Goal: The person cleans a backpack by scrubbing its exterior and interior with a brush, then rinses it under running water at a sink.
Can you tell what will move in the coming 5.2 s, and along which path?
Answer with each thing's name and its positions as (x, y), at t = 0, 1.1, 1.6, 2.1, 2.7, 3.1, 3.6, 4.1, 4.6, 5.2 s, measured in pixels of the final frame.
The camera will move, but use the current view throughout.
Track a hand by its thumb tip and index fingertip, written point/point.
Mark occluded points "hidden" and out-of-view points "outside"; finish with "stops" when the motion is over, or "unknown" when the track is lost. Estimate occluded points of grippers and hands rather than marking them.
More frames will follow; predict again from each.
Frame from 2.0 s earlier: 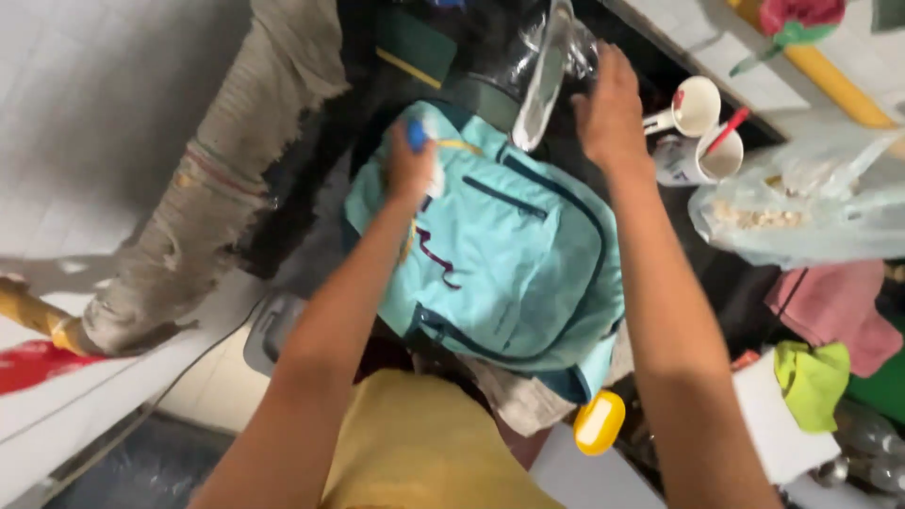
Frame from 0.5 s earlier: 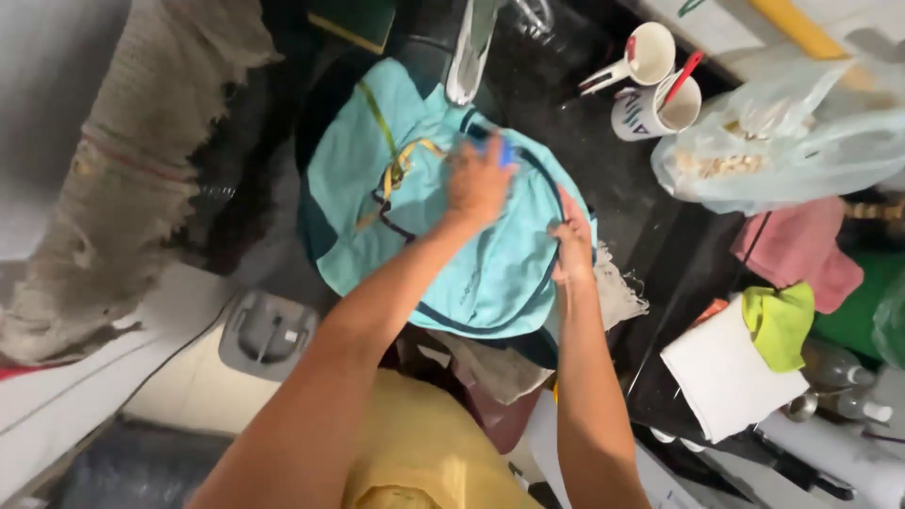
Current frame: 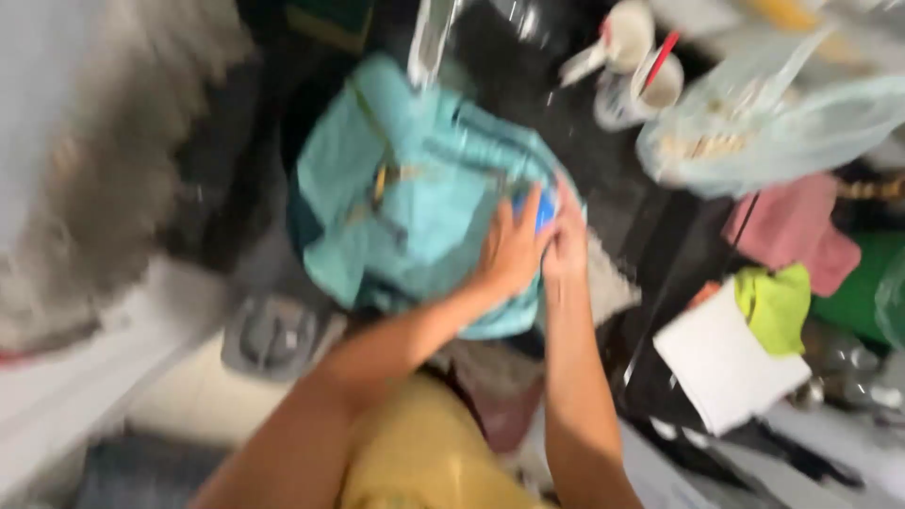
turquoise backpack: (424, 205) (427, 212) (426, 218) (440, 240) (436, 214) (456, 216) (449, 212) (458, 223) (453, 232) (465, 248)
blue scrub brush: (534, 209) (493, 293) (543, 232) (532, 319) (498, 279) (433, 257) (447, 289) (458, 258) (508, 287) (512, 210)
left hand: (547, 218)/(531, 179) (511, 298)/(502, 260) (556, 253)/(547, 213) (540, 330)/(542, 283) (506, 308)/(523, 263) (442, 279)/(447, 234) (439, 319)/(459, 279) (460, 286)/(473, 240) (495, 310)/(539, 285) (511, 240)/(540, 199)
right hand: (540, 213)/(549, 156) (524, 264)/(521, 260) (551, 263)/(547, 252) (567, 242)/(548, 230) (566, 255)/(544, 245) (565, 288)/(546, 301) (510, 309)/(509, 317) (521, 313)/(524, 314) (484, 336)/(501, 344) (494, 326)/(539, 305)

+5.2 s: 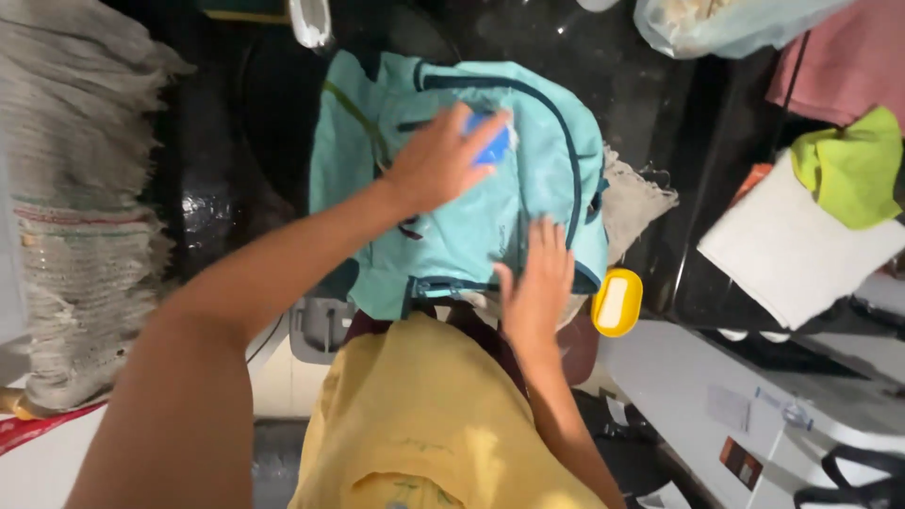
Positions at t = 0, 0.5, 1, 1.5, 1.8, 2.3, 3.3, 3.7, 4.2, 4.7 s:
turquoise backpack: (460, 191) (460, 171) (461, 163) (456, 169) (456, 178) (457, 196) (457, 198) (443, 195) (438, 190) (464, 198)
blue scrub brush: (488, 139) (516, 223) (519, 214) (516, 218) (509, 204) (436, 81) (390, 180) (361, 212) (244, 178) (454, 238)
left hand: (497, 172)/(514, 117) (543, 207)/(520, 192) (540, 194)/(524, 174) (538, 232)/(515, 214) (533, 183)/(503, 171) (447, 86)/(427, 50) (421, 175)/(407, 145) (377, 198)/(383, 201) (270, 188)/(235, 158) (462, 253)/(461, 225)
right hand: (502, 267)/(545, 234) (473, 272)/(538, 219) (475, 269)/(540, 216) (473, 275)/(534, 221) (473, 276)/(535, 221) (489, 179)/(503, 139) (482, 168)/(512, 115) (487, 166)/(512, 117) (514, 233)/(521, 192) (471, 295)/(485, 228)

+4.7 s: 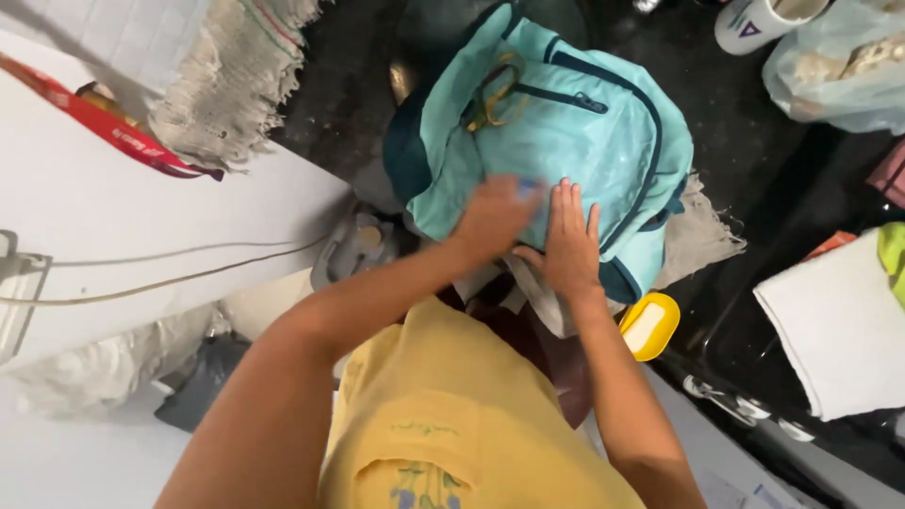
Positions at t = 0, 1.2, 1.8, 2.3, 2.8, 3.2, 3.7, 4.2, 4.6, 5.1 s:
turquoise backpack: (549, 158) (552, 159) (543, 149) (542, 152) (528, 138) (524, 141) (523, 138) (527, 142) (549, 130) (579, 147)
blue scrub brush: (523, 192) (386, 96) (399, 42) (474, 51) (356, 51) (338, 72) stops
left hand: (523, 212)/(537, 178) (414, 137)/(415, 92) (420, 83)/(422, 39) (485, 77)/(485, 50) (375, 69)/(361, 22) (430, 101)/(404, 89) (414, 94)/(405, 105) (409, 83)/(403, 112) (461, 23)/(464, 38) outside
right hand: (515, 253)/(556, 192) (512, 246)/(559, 190) (511, 245)/(556, 189) (509, 247)/(555, 191) (542, 191)/(556, 161) outside outside (619, 228)/(658, 247) (547, 208)/(579, 180) (514, 96)/(510, 42)

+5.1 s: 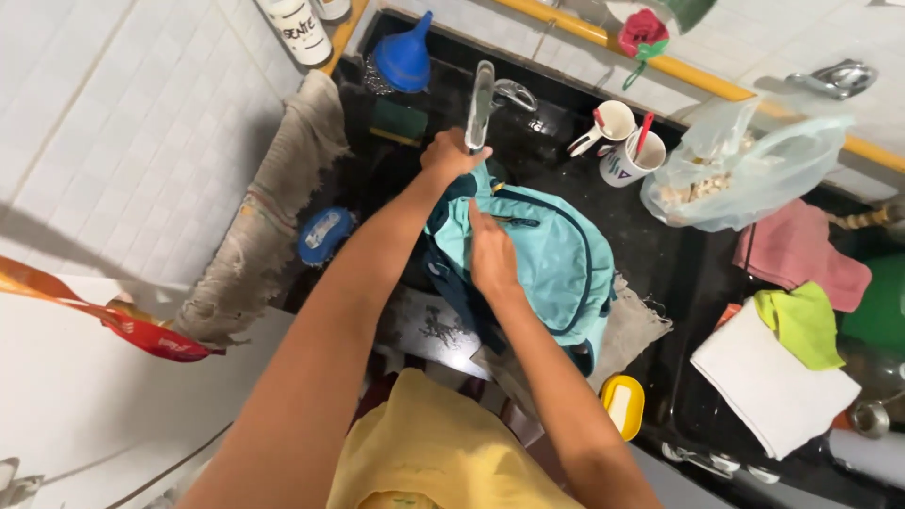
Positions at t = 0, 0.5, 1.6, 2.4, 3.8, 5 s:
turquoise backpack: (534, 266) (515, 260) (468, 245) (409, 191) (370, 186) (512, 260)
left hand: (484, 148)/(460, 142) (439, 170)/(431, 177) (400, 167)/(398, 195) (358, 136)/(363, 170) (319, 158)/(330, 180) (489, 176)/(475, 179)
right hand: (481, 238)/(471, 202) (461, 209)/(445, 186) (440, 192)/(445, 181) (448, 207)/(449, 201) (433, 232)/(438, 238) (607, 240)/(605, 243)

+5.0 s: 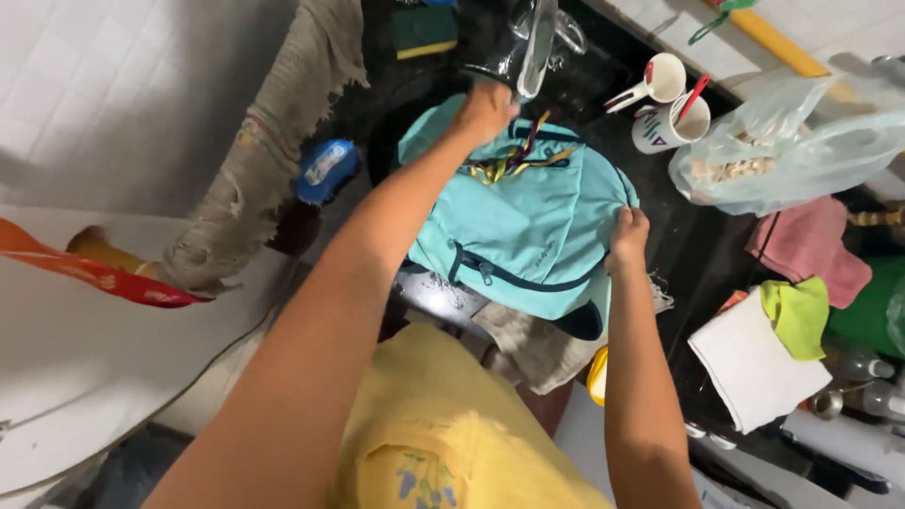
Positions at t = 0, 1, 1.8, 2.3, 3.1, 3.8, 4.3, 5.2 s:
turquoise backpack: (520, 212) (514, 210) (484, 187) (528, 209) (518, 210) (520, 207) (522, 209) (520, 198)
left hand: (514, 116)/(498, 118) (541, 100)/(549, 99) (548, 204)/(540, 172) (518, 81)/(522, 107) (567, 183)/(567, 180) (476, 91)/(495, 97) (524, 145)/(519, 119) (504, 122)/(493, 99)
right hand: (627, 205)/(622, 208) (613, 198)/(610, 197) (602, 102)/(600, 102) (634, 180)/(641, 176) (545, 221)/(552, 182) (553, 159)/(552, 149) (578, 152)/(573, 150) (551, 213)/(564, 207)

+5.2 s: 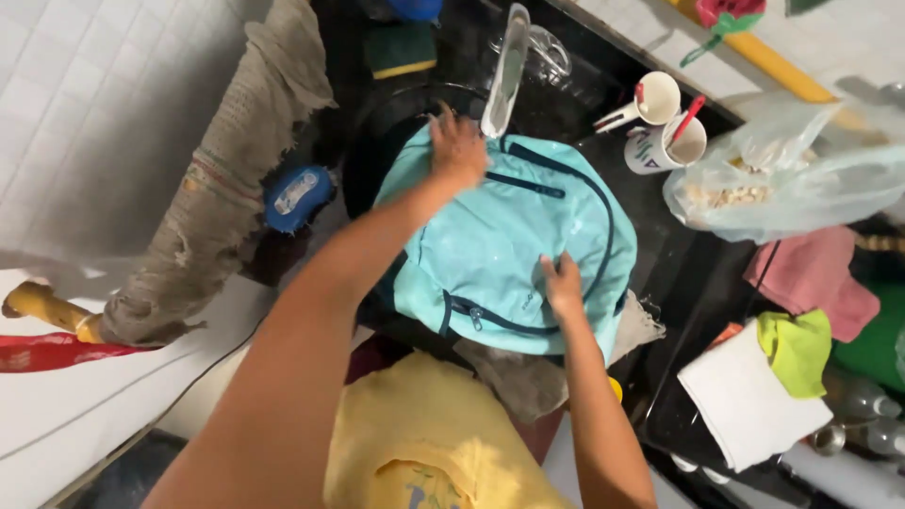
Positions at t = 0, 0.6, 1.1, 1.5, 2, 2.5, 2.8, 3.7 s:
turquoise backpack: (509, 238) (510, 239) (519, 233) (523, 237) (513, 236) (512, 232) (507, 231) (489, 232)
left hand: (491, 162)/(480, 138) (490, 140)/(473, 147) (511, 140)/(520, 154) (469, 127)/(468, 134) (446, 227)/(424, 229) (447, 205)/(423, 175) (489, 134)/(475, 140) (582, 184)/(558, 177)
right hand: (541, 253)/(555, 245) (547, 248)/(555, 246) (540, 269)/(553, 261) (539, 272)/(554, 261) (533, 274)/(546, 264) (543, 282)/(549, 272) (610, 300)/(632, 300) (582, 263)/(578, 246)

